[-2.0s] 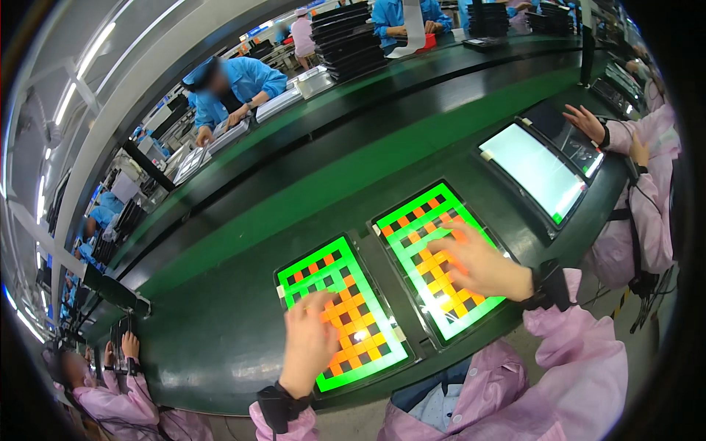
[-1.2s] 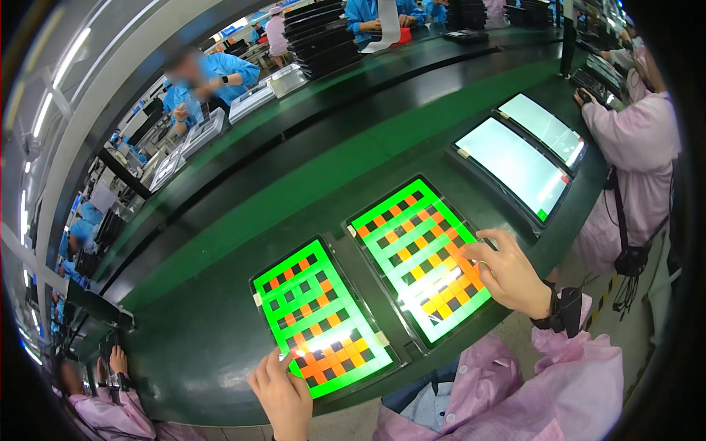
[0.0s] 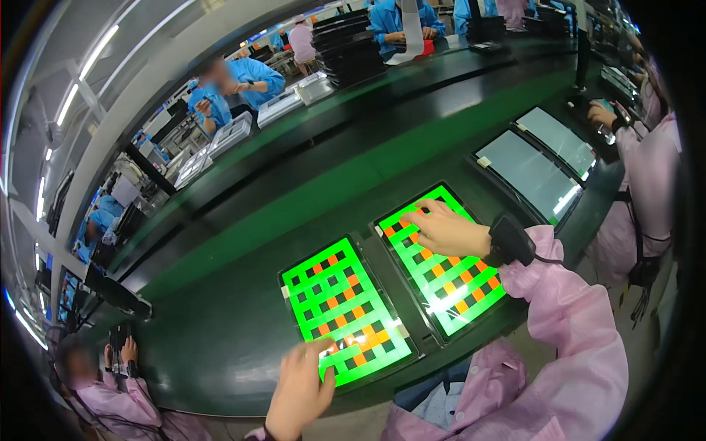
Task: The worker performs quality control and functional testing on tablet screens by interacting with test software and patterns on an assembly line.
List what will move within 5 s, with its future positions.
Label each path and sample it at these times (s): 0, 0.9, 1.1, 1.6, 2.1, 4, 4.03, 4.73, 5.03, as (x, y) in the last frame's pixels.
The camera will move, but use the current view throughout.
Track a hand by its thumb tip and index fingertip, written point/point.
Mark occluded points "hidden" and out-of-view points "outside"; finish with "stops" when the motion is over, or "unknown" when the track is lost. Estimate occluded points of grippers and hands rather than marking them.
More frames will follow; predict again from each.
left hand: (326, 374)/(329, 344) (321, 301)/(320, 275) (322, 298)/(320, 274) (341, 381)/(343, 350) (372, 258)/(375, 233) (346, 386)/(343, 358) (349, 385)/(347, 357) (375, 393)/(357, 364) (395, 404)/(384, 386)
right hand: (419, 238)/(407, 220) (480, 299)/(458, 274) (491, 298)/(467, 276) (492, 278)/(474, 261) (472, 244)/(455, 226) (372, 312)/(355, 291) (378, 321)/(360, 300) (480, 313)/(461, 274) (417, 254)/(397, 237)

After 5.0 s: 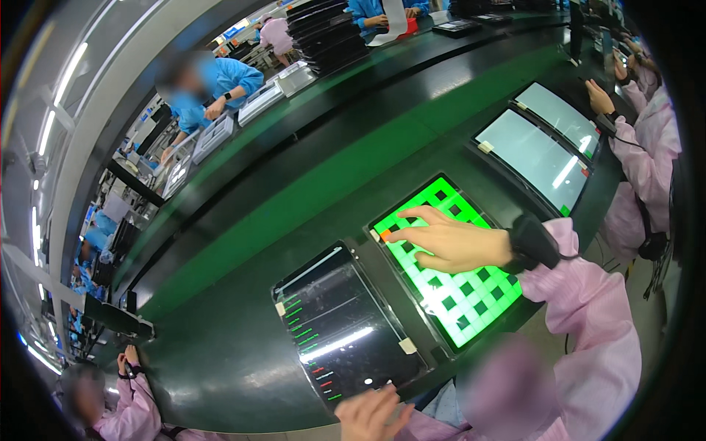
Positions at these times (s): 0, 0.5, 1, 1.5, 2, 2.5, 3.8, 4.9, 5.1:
black tray holding two tablets: (394, 295) (391, 298) (326, 194) (295, 167) stops
black tray holding two tablets: (547, 140) (547, 140) (547, 140) (547, 140) (542, 138) (542, 168) (388, 294) (395, 288) (395, 288)
left hand: (408, 411)/(396, 397) (397, 411)/(395, 400) (352, 273)/(326, 253) (331, 243)/(316, 229) (427, 274)/(428, 252) (499, 257)/(474, 229) (255, 325)/(256, 314) (249, 313)/(251, 306) (251, 314)/(252, 306)
right hand: (424, 255)/(400, 237) (509, 337)/(490, 305) (431, 196)/(421, 154) (416, 209)/(407, 190) (587, 179)/(584, 176) (582, 212)/(573, 214) (502, 323)/(499, 306) (521, 233)/(525, 230) (526, 228)/(531, 225)

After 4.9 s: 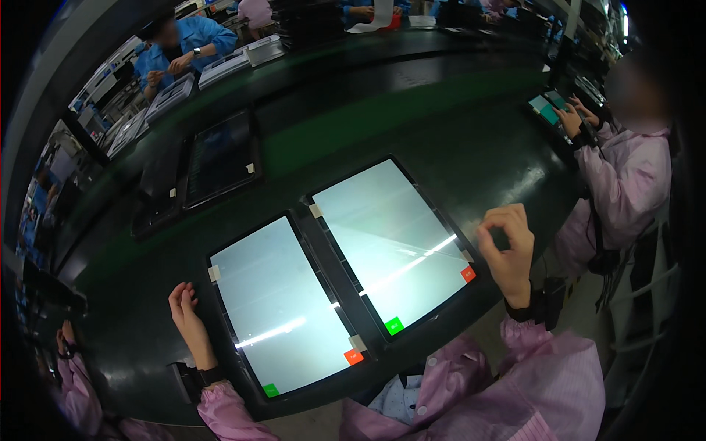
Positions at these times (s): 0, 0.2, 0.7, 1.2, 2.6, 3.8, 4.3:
left hand: (181, 290)/(183, 282) (183, 291)/(184, 282) (257, 389)/(230, 358) (217, 354)/(182, 327) (210, 291)/(207, 267) (337, 378)/(341, 345) (339, 382)/(345, 350)
right hand: (476, 236)/(482, 233) (481, 231)/(488, 230) (440, 330)/(430, 328) (433, 247)/(420, 233) (353, 214)/(333, 199) (461, 275)/(439, 255) (485, 293)/(464, 268)

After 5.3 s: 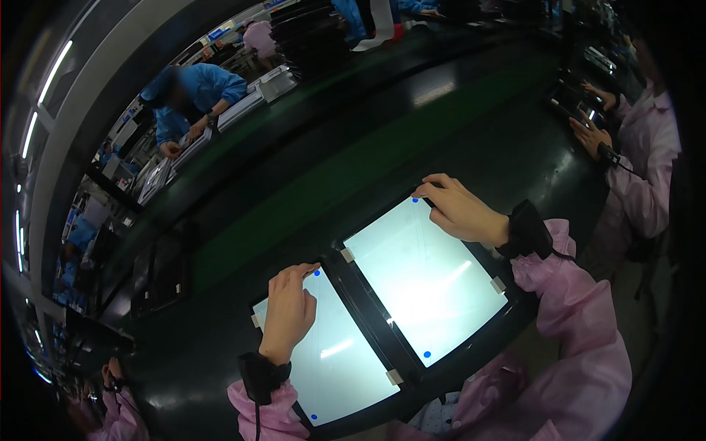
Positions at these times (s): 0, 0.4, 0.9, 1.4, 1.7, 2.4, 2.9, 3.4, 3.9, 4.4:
left hand: (303, 295)/(311, 267) (303, 322)/(309, 297) (298, 361)/(303, 332) (306, 305)/(310, 275) (307, 343)/(311, 312) (315, 435)/(312, 407) outside/(312, 414) (263, 370)/(261, 351) (267, 370)/(265, 353) (291, 317)/(293, 293)
right hand: (436, 211)/(421, 196) (443, 243)/(428, 230) (450, 320)/(431, 303) (449, 321)/(431, 306) (448, 325)/(430, 307) (460, 367)/(439, 353) (461, 368)/(442, 356) (436, 272)/(419, 255) (438, 273)/(424, 261) (394, 259)/(375, 239)

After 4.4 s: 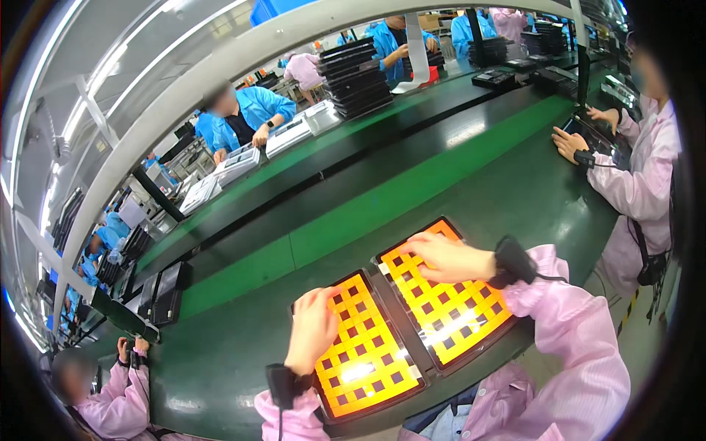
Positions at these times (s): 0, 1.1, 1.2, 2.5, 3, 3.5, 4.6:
left hand: (329, 315)/(334, 294) (299, 365)/(301, 342) (302, 375)/(303, 352) (355, 304)/(355, 275) (379, 403)/(392, 374) (306, 343)/(294, 319) (329, 376)/(304, 350)
right hand: (422, 269)/(408, 252) (477, 258)/(464, 241) (482, 264)/(469, 247) (402, 276)/(387, 255) (460, 358)/(438, 340) (453, 258)/(450, 237) (425, 280)/(409, 260)

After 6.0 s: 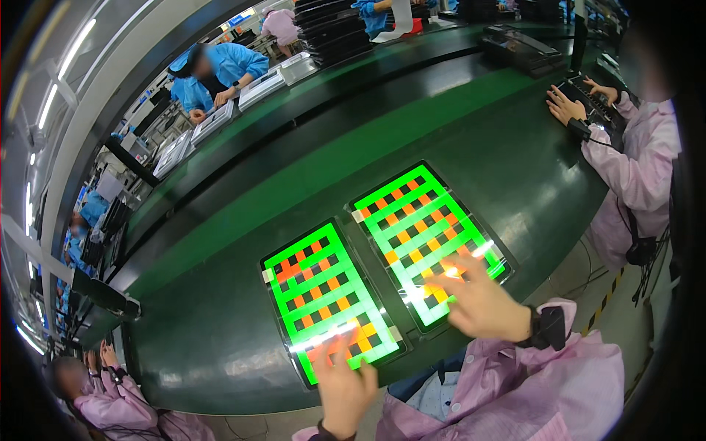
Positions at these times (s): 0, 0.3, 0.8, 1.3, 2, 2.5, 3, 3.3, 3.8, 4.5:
left hand: (364, 363)/(350, 336) (313, 372)/(290, 348) (315, 339)/(298, 307) (303, 282)/(291, 250) (314, 279)/(306, 248) (349, 388)/(356, 357) (312, 309)/(310, 279) (321, 369)/(326, 346) (294, 296)/(291, 268) (287, 349)/(273, 324)
right hand: (463, 283)/(453, 256) (492, 278)/(482, 255) (413, 223)/(395, 201) (466, 320)/(442, 294) (471, 294)/(456, 272) (442, 215)/(429, 196) (494, 276)/(483, 259) (486, 262)/(480, 247) (483, 260)/(482, 247) (407, 258)/(387, 235)

